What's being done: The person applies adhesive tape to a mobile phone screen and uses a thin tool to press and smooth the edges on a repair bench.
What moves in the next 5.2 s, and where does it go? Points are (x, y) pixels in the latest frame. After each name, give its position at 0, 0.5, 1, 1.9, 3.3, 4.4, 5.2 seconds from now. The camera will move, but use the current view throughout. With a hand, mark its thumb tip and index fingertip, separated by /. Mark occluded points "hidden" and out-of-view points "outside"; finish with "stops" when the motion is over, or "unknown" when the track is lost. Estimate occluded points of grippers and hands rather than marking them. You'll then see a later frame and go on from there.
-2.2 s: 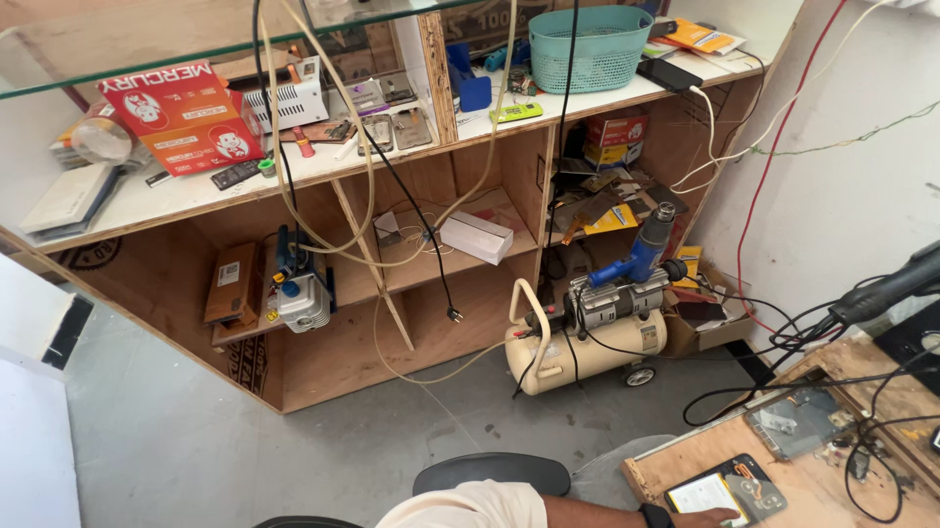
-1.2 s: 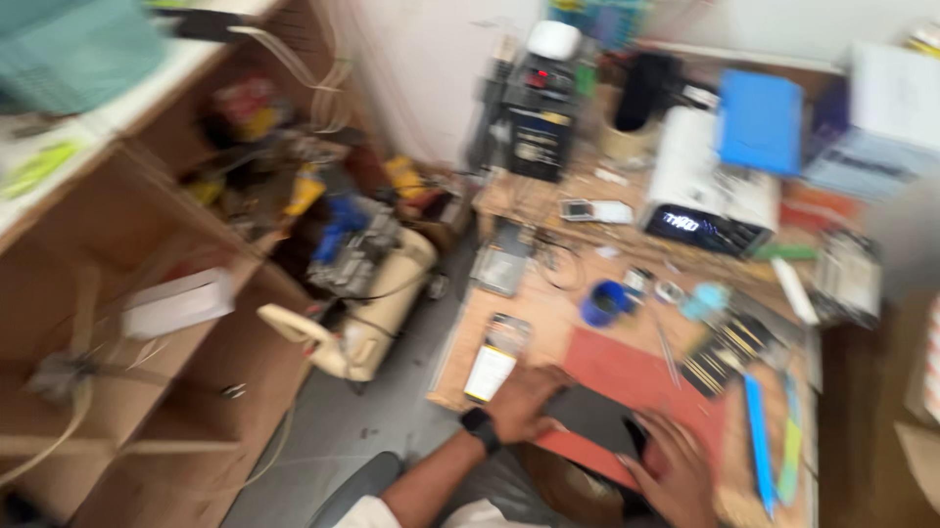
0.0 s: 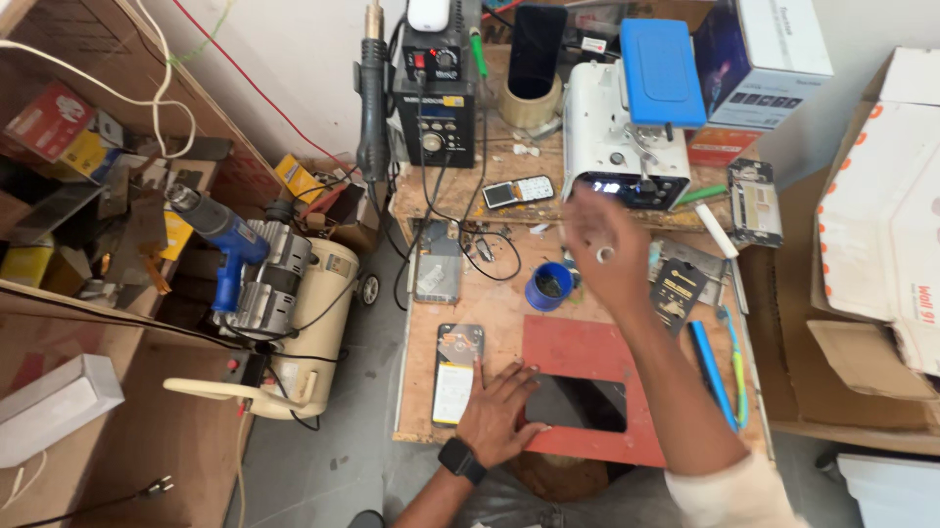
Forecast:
black smartphone: (535, 50) (542, 55) (540, 26) (635, 289) (777, 24) (787, 12) hidden
roll of clear adhesive tape: (530, 101) (530, 101) (520, 83) (534, 341) (420, 428) (448, 438) (570, 502)
left hand: (544, 429)/(535, 384) (549, 435)/(540, 391) (551, 437)/(542, 393) (558, 376)/(505, 288) (416, 442)/(389, 386) (473, 461)/(415, 395) outside/(567, 508)
right hand: (568, 231)/(582, 196) (539, 60)/(567, 42) (546, 28)/(574, 5) (672, 283)/(684, 277) (768, 11)/outside (795, 127)/(841, 73) (582, 524)/(584, 495)

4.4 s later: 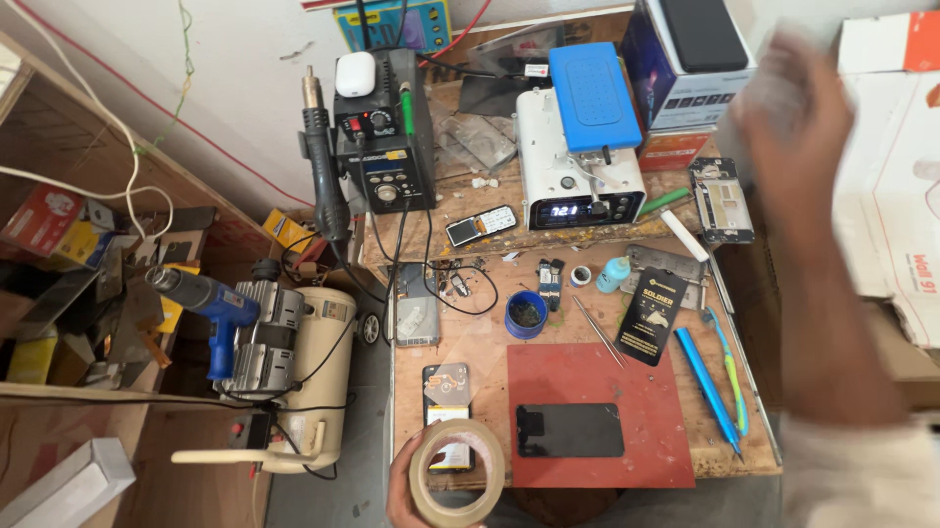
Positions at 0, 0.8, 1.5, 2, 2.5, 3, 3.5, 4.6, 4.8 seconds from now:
roll of clear adhesive tape: (457, 472) (584, 526) (578, 513) outside outside outside outside (587, 475) (591, 472)
left hand: (478, 495)/(416, 434) outside (565, 526)/(560, 505) outside outside outside outside (556, 499)/(556, 473) (563, 496)/(563, 477)
right hand: (733, 134)/(764, 80) outside/(592, 518) (616, 513)/(598, 494) outside outside outside outside outside/(601, 496) (577, 525)/(602, 495)

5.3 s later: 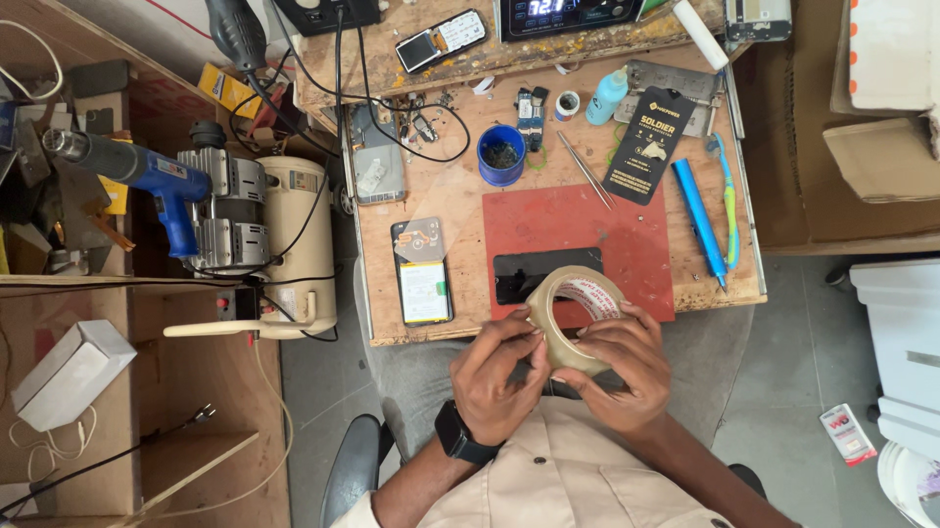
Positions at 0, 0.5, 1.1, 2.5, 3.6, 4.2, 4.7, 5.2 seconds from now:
roll of clear adhesive tape: (576, 320) (572, 319) (574, 317) (591, 308) (575, 314) (571, 341) (576, 377) (557, 389)
left hand: (544, 341)/(536, 335) (541, 340)/(533, 324) (537, 319)/(530, 324) (545, 326)/(545, 311) (552, 320)/(548, 309) (549, 354)/(543, 355) (550, 368)/(540, 356) (513, 355)/(504, 356)
right hand: (551, 373)/(580, 345) (551, 370)/(580, 341) (549, 367)/(577, 342) (557, 360)/(584, 334) (559, 362)/(582, 333) (573, 359)/(581, 337) (573, 372)/(572, 365) (574, 437)/(590, 401)

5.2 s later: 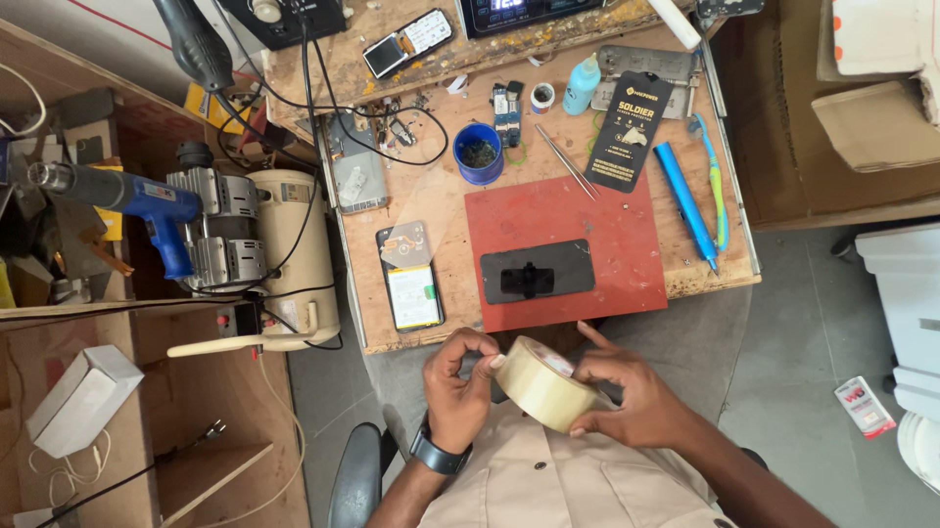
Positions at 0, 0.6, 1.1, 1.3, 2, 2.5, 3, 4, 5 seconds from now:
roll of clear adhesive tape: (546, 384) (598, 376) (662, 345) (655, 325) (635, 182) (629, 180) (626, 183) (553, 325) (531, 183)
left hand: (500, 353)/(490, 355) (474, 326)/(469, 330) (461, 311)/(456, 316) (454, 324)/(450, 328) (471, 243)/(466, 238) (474, 230)/(476, 219) (468, 229)/(461, 224) (479, 304)/(478, 304) (507, 310)/(490, 247)
right hand: (566, 431)/(581, 394) (601, 404)/(606, 360) (644, 354)/(658, 343) (648, 349)/(661, 316) (654, 224)/(650, 198) (630, 239)/(638, 197) (636, 235)/(640, 207) (603, 319)/(592, 316) (541, 223)/(540, 199)

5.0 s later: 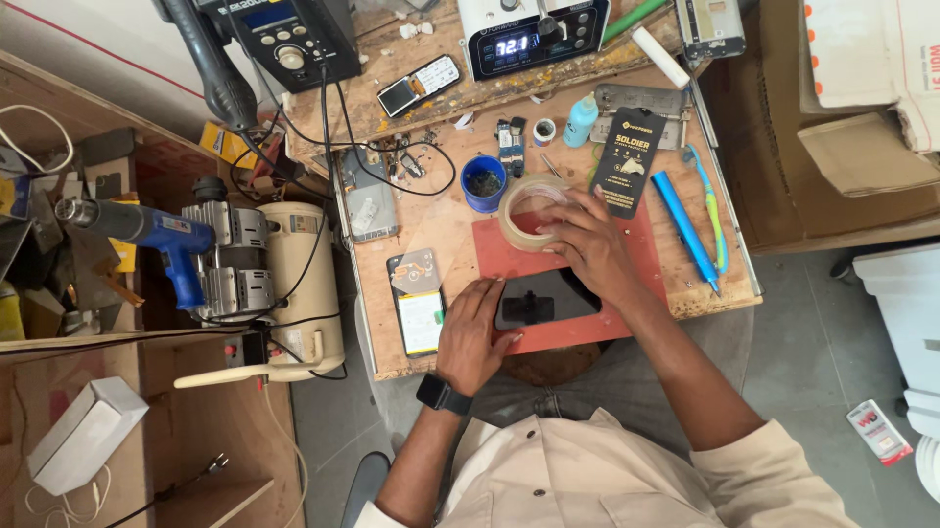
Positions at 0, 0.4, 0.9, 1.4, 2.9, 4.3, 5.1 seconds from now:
thin metal tweezers: (555, 169) (555, 169) (599, 203) (612, 208) (497, 317) (482, 302) (483, 293)
left hand: (516, 337)/(499, 275) (518, 346)/(503, 293) (526, 345)/(510, 297) (526, 344)/(502, 299) (519, 339)/(496, 293) stops
right hand: (547, 252)/(546, 229) (617, 226)/(628, 208) (615, 233)/(622, 223) (616, 225)/(626, 221) (563, 344)/(566, 338) (546, 324)/(549, 316) (544, 314)/(548, 308)

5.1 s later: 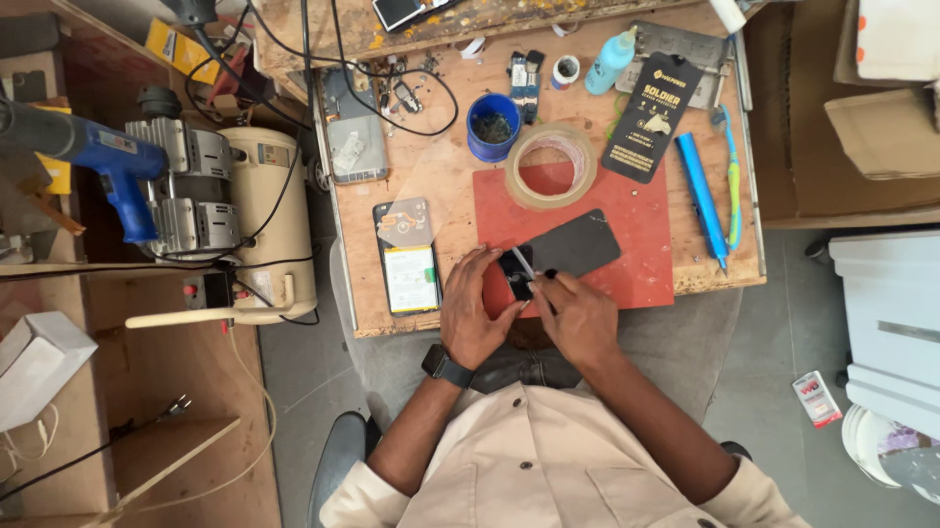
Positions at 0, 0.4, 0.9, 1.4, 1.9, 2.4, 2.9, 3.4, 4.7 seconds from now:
thin metal tweezers: (526, 265) (553, 254) (529, 266) (557, 251) (576, 249) (599, 240) (624, 258) (621, 247) (619, 245)
right hand: (548, 280)/(553, 273) (561, 273)/(565, 270) (546, 281)/(550, 279) (550, 278)/(554, 273) (596, 264)/(599, 261) (608, 263)/(616, 259) (638, 289)/(638, 277) (629, 277)/(626, 264) (631, 271)/(624, 255)

